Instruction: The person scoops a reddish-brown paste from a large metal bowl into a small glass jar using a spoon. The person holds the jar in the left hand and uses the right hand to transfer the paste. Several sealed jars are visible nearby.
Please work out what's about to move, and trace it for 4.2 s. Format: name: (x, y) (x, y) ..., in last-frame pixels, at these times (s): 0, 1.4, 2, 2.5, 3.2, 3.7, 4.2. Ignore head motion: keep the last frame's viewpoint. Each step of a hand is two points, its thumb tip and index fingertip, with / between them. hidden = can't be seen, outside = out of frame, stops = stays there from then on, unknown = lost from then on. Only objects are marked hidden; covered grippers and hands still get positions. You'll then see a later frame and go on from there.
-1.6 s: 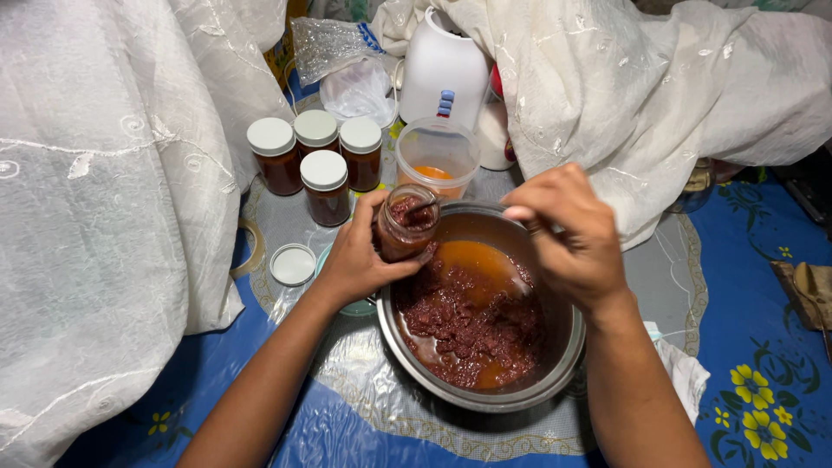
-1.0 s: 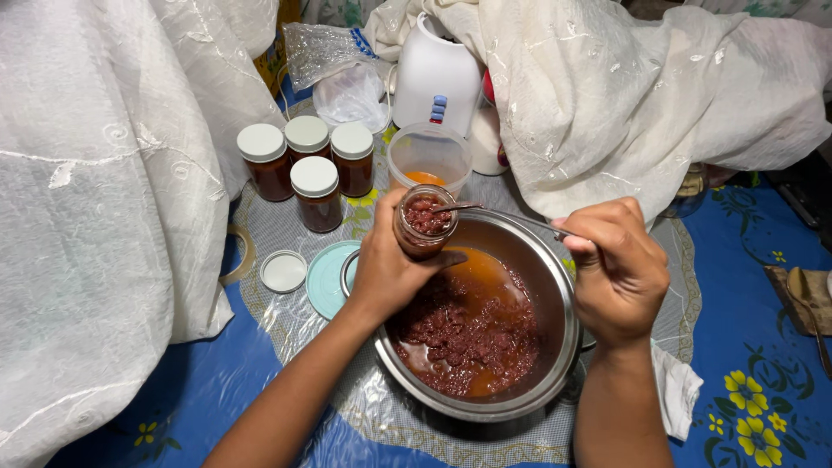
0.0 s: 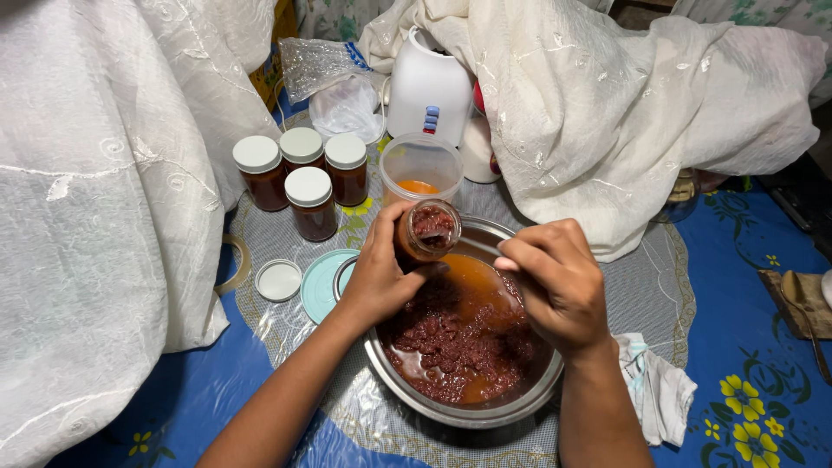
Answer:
metal spoon: (478, 244) (472, 249) (490, 236) (482, 257) (491, 240) (495, 238) (505, 231)
right hand: (498, 261)/(503, 245) (486, 268)/(491, 257) (512, 258)/(517, 252) (514, 269)/(509, 261) (513, 261)/(519, 248) (541, 260)/(548, 256) (565, 244)/(563, 245)

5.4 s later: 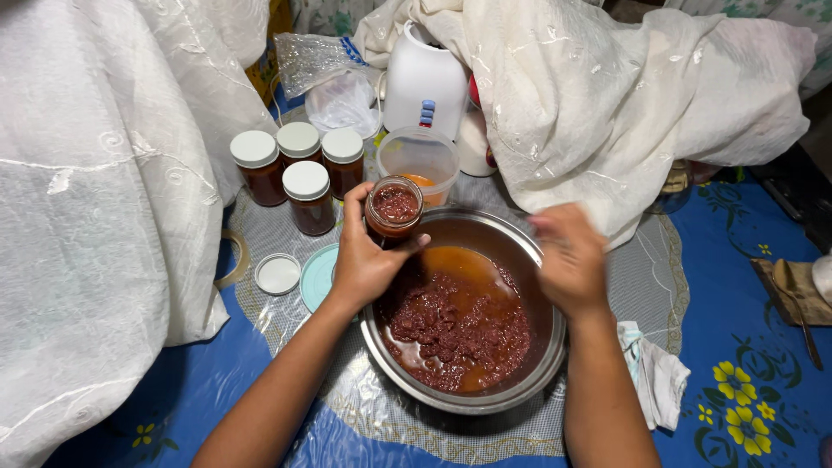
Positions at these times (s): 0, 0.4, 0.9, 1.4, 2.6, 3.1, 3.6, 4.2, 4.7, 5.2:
small open glass jar: (393, 212) (395, 214) (394, 213) (394, 214) (395, 215) (396, 215) (398, 216) (401, 215) (415, 235) (413, 236)
metal spoon: (504, 220) (510, 218) (489, 232) (498, 233) (529, 237) (521, 249) (528, 240) (525, 245) (545, 214) (546, 223)
left hand: (425, 239)/(375, 188) (427, 242)/(378, 190) (427, 241)/(379, 188) (428, 240)/(379, 188) (428, 245)/(379, 190) (429, 245)/(381, 191) (430, 246)/(382, 191) (431, 245)/(385, 190) (430, 252)/(406, 200) (432, 254)/(406, 202)
right hand: (542, 220)/(531, 218) (542, 216)/(536, 221) (515, 227)/(515, 228) (522, 223)/(519, 225) (564, 236)/(555, 236) (557, 250)/(549, 245) (562, 239)/(553, 239) (561, 245)/(554, 243) (605, 211)/(591, 203) (616, 216)/(598, 213)

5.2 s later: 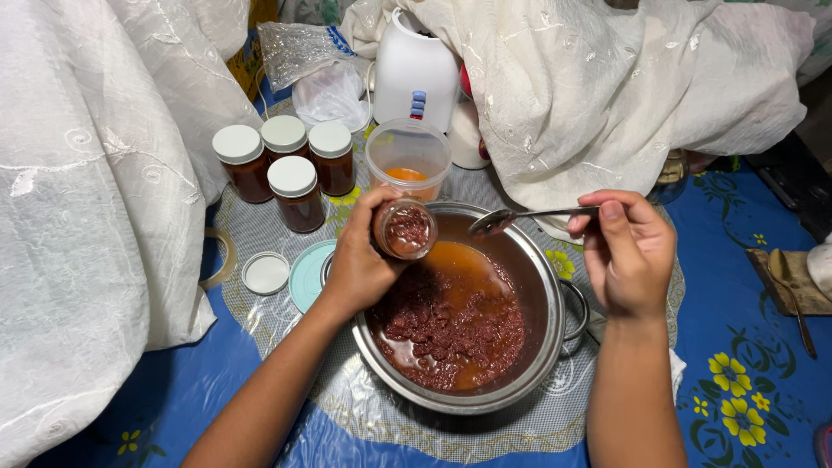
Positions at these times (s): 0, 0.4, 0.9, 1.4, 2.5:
metal spoon: (539, 213) (527, 236) (532, 228) (551, 203) (460, 257)
right hand: (611, 206)/(593, 203) (562, 230)/(552, 227) (579, 226)/(568, 225) (616, 200)/(593, 195) (489, 281)/(491, 264)

